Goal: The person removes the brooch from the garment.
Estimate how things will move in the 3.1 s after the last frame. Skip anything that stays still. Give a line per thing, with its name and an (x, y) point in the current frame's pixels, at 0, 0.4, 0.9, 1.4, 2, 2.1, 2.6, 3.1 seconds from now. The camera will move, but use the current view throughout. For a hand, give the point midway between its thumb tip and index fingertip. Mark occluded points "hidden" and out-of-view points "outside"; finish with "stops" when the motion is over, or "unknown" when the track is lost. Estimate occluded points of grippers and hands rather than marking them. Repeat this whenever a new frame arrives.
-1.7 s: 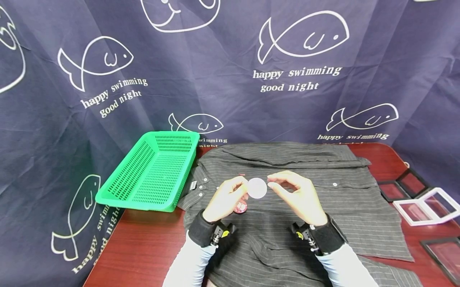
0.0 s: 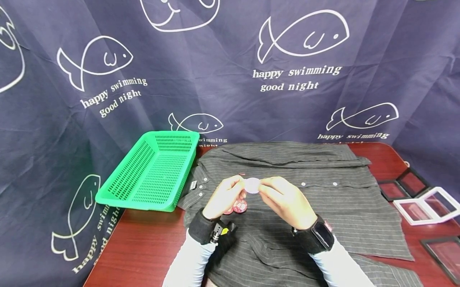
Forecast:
round purple and yellow brooch: (252, 186) (251, 184) (270, 175) (303, 171) (343, 173) (347, 174) (363, 176) (378, 174)
left hand: (251, 188) (248, 187) (243, 184) (236, 188) (230, 203) (230, 204) (228, 212) (227, 213)
right hand: (264, 191) (264, 189) (282, 178) (316, 176) (354, 179) (359, 180) (376, 181) (390, 178)

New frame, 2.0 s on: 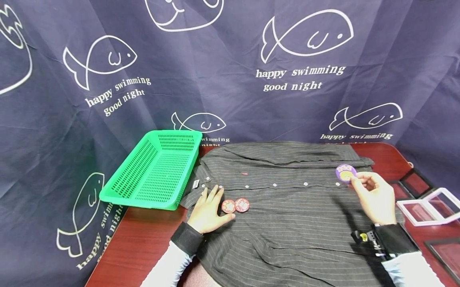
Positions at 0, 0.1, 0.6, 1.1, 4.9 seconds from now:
round purple and yellow brooch: (346, 173) (350, 175) (366, 176) (381, 175) (398, 191)
left hand: (232, 202) (232, 204) (230, 211) stops
right hand: (357, 179) (362, 180) (379, 182) (393, 179) (439, 174)

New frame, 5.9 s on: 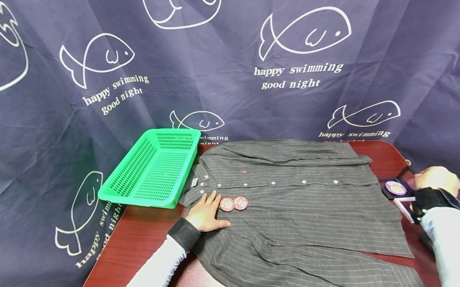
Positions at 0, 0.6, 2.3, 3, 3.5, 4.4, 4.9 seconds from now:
small black hinged display case: (402, 186) (395, 185) (386, 185) (392, 187) (398, 188) stops
right hand: (428, 178) (412, 181) (398, 186) (366, 173) (326, 172) (274, 176) (252, 184)

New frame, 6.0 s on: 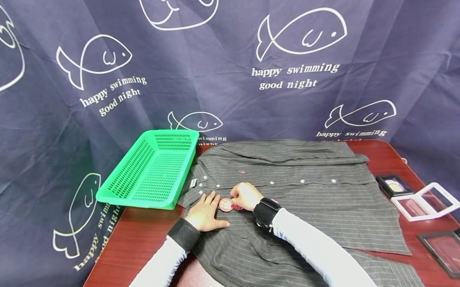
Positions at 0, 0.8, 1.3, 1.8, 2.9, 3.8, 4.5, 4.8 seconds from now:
right hand: (237, 202) (235, 204) (235, 204) (234, 206) (232, 203) (230, 205) (230, 210) (230, 216)

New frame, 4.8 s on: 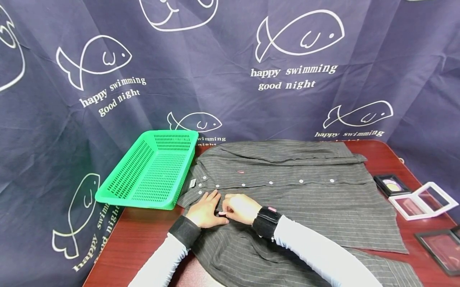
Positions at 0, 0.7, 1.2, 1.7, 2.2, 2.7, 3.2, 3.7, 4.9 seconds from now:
left hand: (228, 208) (228, 209) (229, 211) (231, 212) (230, 214) stops

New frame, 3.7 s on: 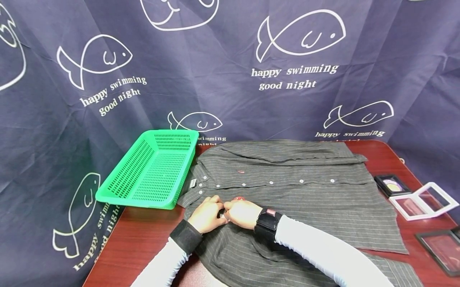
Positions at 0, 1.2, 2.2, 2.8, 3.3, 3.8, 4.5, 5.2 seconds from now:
round red patterned brooch: (227, 217) (227, 217) (226, 216) (225, 215) (226, 211) (226, 207) stops
left hand: (229, 218) (230, 217) (231, 214) (231, 211) (230, 209) (227, 211) (227, 209) (230, 205)
right hand: (234, 220) (233, 221) (236, 219) (237, 218) (236, 213) (235, 209) stops

